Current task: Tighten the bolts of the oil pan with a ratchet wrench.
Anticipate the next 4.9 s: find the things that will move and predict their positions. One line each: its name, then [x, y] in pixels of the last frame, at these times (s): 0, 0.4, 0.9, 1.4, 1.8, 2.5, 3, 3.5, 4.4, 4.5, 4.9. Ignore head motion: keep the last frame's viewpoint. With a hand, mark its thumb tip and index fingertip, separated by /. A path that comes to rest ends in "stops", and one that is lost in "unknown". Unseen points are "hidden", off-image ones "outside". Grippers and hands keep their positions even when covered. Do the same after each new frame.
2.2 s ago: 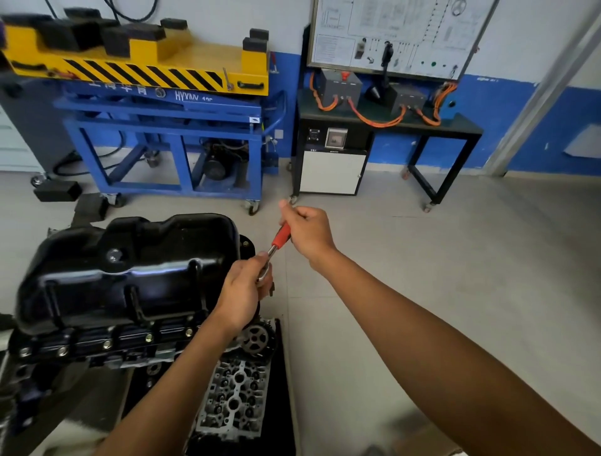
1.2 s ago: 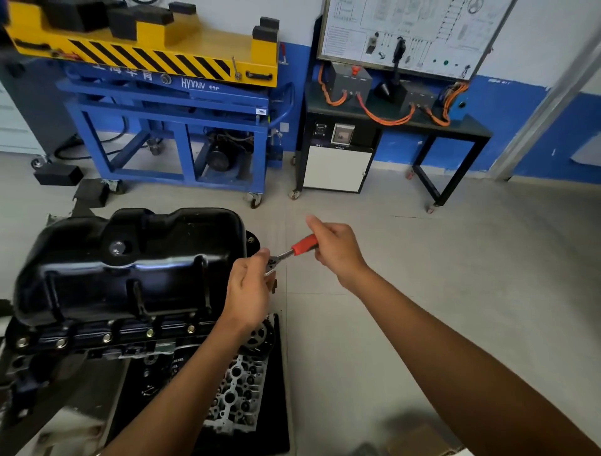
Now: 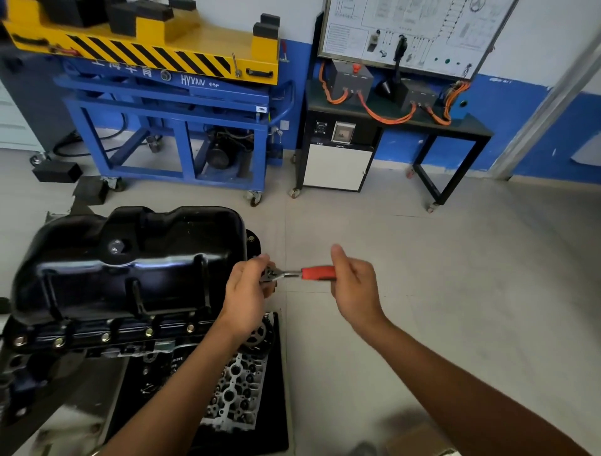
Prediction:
red-handled ratchet wrench: [308, 273] [278, 236] [291, 247] [294, 301] [309, 272] [278, 240] [303, 297] [304, 257] [301, 265] [300, 277] [297, 293]
left hand: [268, 258]/[273, 286] [273, 253]/[258, 283] [268, 248]/[259, 289] [264, 241]/[268, 279] [267, 250]/[271, 271] [257, 248]/[257, 285] [269, 241]/[269, 281] [268, 252]/[274, 283] [255, 241]/[258, 276] [258, 239]/[263, 276] [260, 247]/[263, 279]
right hand: [333, 244]/[334, 286] [283, 193]/[291, 223] [308, 212]/[308, 239] [309, 306]/[311, 351] [334, 244]/[335, 283] [285, 200]/[289, 229] [323, 301]/[336, 345] [324, 220]/[329, 251] [323, 242]/[323, 280] [321, 262]/[314, 302] [318, 285]/[316, 326]

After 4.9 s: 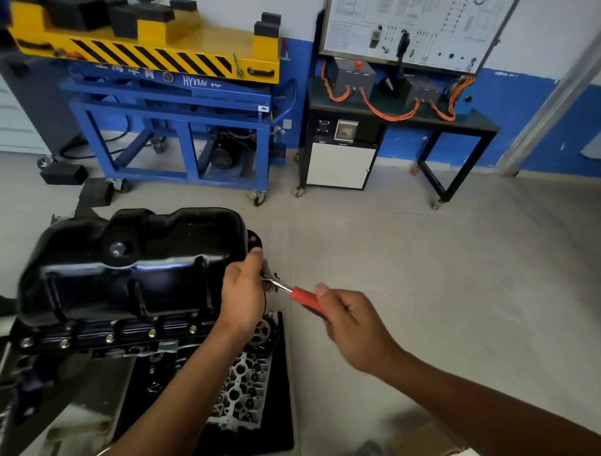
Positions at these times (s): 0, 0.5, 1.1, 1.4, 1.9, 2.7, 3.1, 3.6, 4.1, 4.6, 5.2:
red-handled ratchet wrench: [298, 294] [281, 240] [292, 251] [297, 294] [291, 247] [303, 256] [301, 311] [300, 252] [275, 237] [307, 289] [274, 239]
left hand: [260, 248]/[264, 280] [281, 250]/[265, 291] [250, 245]/[261, 288] [257, 241]/[263, 276] [262, 249]/[256, 288] [257, 244]/[265, 285] [261, 253]/[265, 283] [262, 252]/[263, 284] [264, 243]/[255, 283] [263, 242]/[280, 280] [265, 252]/[263, 283]
right hand: [318, 286]/[316, 327] [280, 194]/[287, 222] [311, 220]/[317, 246] [319, 290]/[328, 335] [297, 206]/[310, 234] [322, 232]/[328, 257] [329, 312]/[344, 358] [329, 218]/[333, 252] [279, 192]/[282, 218] [339, 295]/[338, 326] [277, 192]/[274, 212]

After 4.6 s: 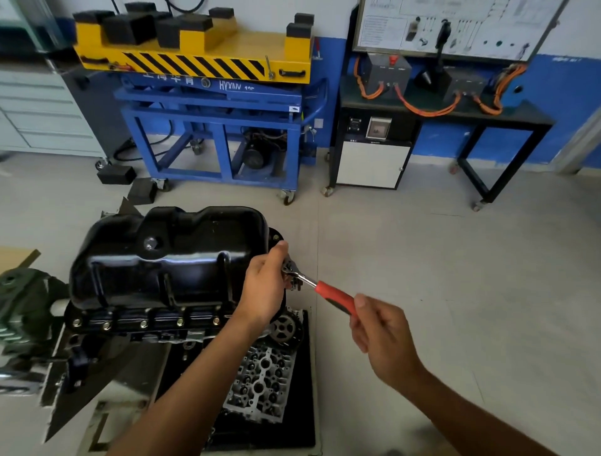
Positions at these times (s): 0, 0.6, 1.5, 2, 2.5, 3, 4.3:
red-handled ratchet wrench: [323, 289] [294, 238] [318, 293] [328, 273] [279, 236] [324, 278] [283, 238]
left hand: [283, 241]/[296, 279] [284, 251]/[280, 281] [287, 242]/[290, 273] [289, 247]/[286, 275] [299, 247]/[279, 291] [276, 238]/[287, 281] [279, 251]/[271, 283]
right hand: [356, 297]/[353, 328] [298, 192]/[294, 212] [334, 302]/[359, 320] [349, 268]/[359, 277] [275, 204]/[270, 207] [350, 275]/[370, 286] [289, 204]/[281, 209]

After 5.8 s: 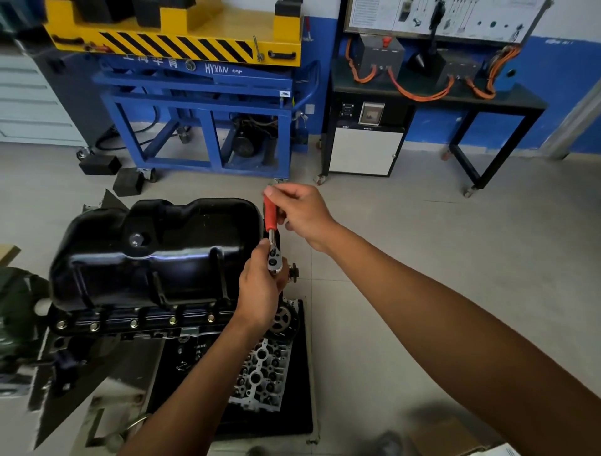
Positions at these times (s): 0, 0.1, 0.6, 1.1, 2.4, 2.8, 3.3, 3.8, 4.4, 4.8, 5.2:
red-handled ratchet wrench: [271, 226] [278, 227] [320, 271] [314, 288] [317, 288] [314, 252] [274, 227] [321, 262] [318, 286] [296, 229] [294, 232]
left hand: [268, 238]/[283, 263] [269, 239]/[278, 266] [278, 237]/[285, 270] [274, 239]/[279, 273] [287, 232]/[289, 271] [274, 240]/[277, 264] [284, 238]/[271, 276] [273, 233]/[287, 270] [280, 237]/[282, 266] [281, 237]/[273, 276] [274, 237]/[272, 276]
right hand: [268, 190]/[263, 197] [280, 192]/[275, 199] [356, 265]/[368, 282] [334, 300]/[359, 314] [337, 308]/[357, 319] [338, 237]/[342, 247] [265, 188]/[261, 198] [351, 247]/[363, 267] [357, 295]/[351, 317] [310, 193]/[302, 209] [311, 194]/[302, 210]

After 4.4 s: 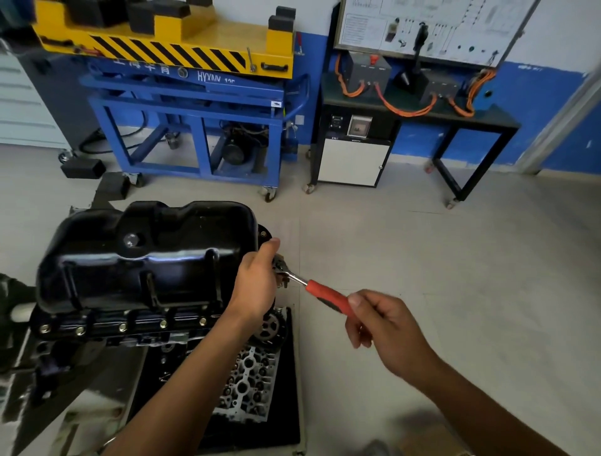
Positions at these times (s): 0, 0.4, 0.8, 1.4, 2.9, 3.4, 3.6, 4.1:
red-handled ratchet wrench: [313, 288] [291, 233] [289, 235] [306, 296] [317, 288] [292, 234] [266, 229] [315, 264]
left hand: [276, 239]/[277, 268] [277, 239]/[269, 277] [271, 240]/[268, 277] [272, 239]/[276, 263] [270, 237]/[285, 274] [275, 233]/[271, 278] [277, 234]/[266, 281] [268, 241]/[288, 271]
right hand: [350, 296]/[344, 318] [305, 199]/[297, 214] [305, 200]/[296, 214] [327, 334]/[344, 339] [351, 294]/[359, 313] [303, 202]/[298, 212] [261, 191]/[254, 202] [344, 251]/[357, 266]

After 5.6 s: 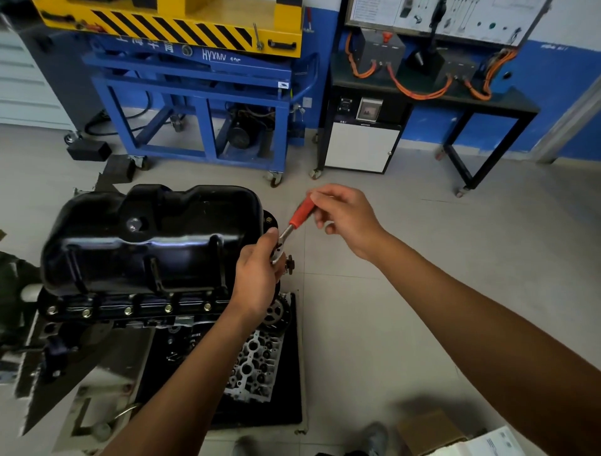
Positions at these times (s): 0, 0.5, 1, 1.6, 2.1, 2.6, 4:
red-handled ratchet wrench: [296, 221] [317, 284] [319, 232] [291, 222] [316, 286] [321, 255] [323, 255]
left hand: [274, 227]/[272, 262] [278, 228]/[287, 249] [287, 231]/[285, 256] [283, 230]/[275, 263] [285, 227]/[282, 267] [280, 236]/[277, 263] [279, 235]/[280, 266]
right hand: [312, 196]/[305, 197] [346, 311]/[357, 318] [347, 223]/[338, 217] [298, 188]/[295, 195] [346, 310]/[366, 341] [365, 250]/[351, 256] [355, 257]/[353, 253]

